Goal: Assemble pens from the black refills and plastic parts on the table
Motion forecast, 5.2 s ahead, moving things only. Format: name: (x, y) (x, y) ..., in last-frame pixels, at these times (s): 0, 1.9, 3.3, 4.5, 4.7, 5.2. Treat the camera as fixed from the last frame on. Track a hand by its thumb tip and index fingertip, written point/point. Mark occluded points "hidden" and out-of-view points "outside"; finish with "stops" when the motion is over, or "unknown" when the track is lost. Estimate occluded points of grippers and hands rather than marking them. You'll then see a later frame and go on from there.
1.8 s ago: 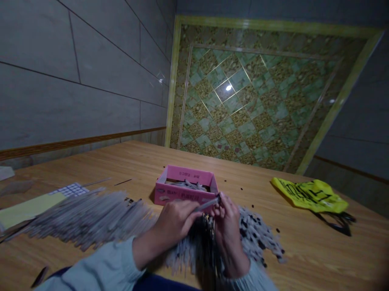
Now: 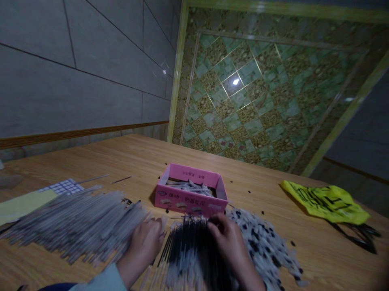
translucent pen barrel: hidden hidden (176, 229) (182, 240) stops
right hand: (212, 225)/(210, 224) (198, 261)/(201, 255) (215, 285)/outside (238, 246)/(233, 249) (241, 250)/(235, 251) (220, 237)/(218, 243)

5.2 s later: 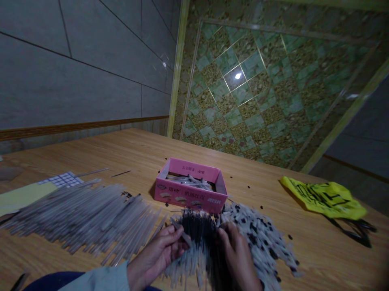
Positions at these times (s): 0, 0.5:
translucent pen barrel: (182, 234) (176, 218)
left hand: (183, 231)/(181, 232) (179, 217)/(180, 216)
right hand: (219, 230)/(217, 236) (226, 211)/(221, 207)

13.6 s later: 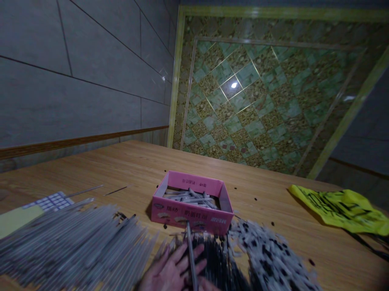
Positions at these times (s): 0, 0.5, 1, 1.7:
left hand: (174, 250)/(195, 242) (188, 265)/(197, 262) unknown

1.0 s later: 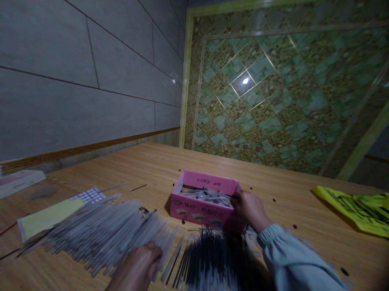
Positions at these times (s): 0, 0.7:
right hand: (236, 201)/(233, 200) (236, 274)/(227, 264)

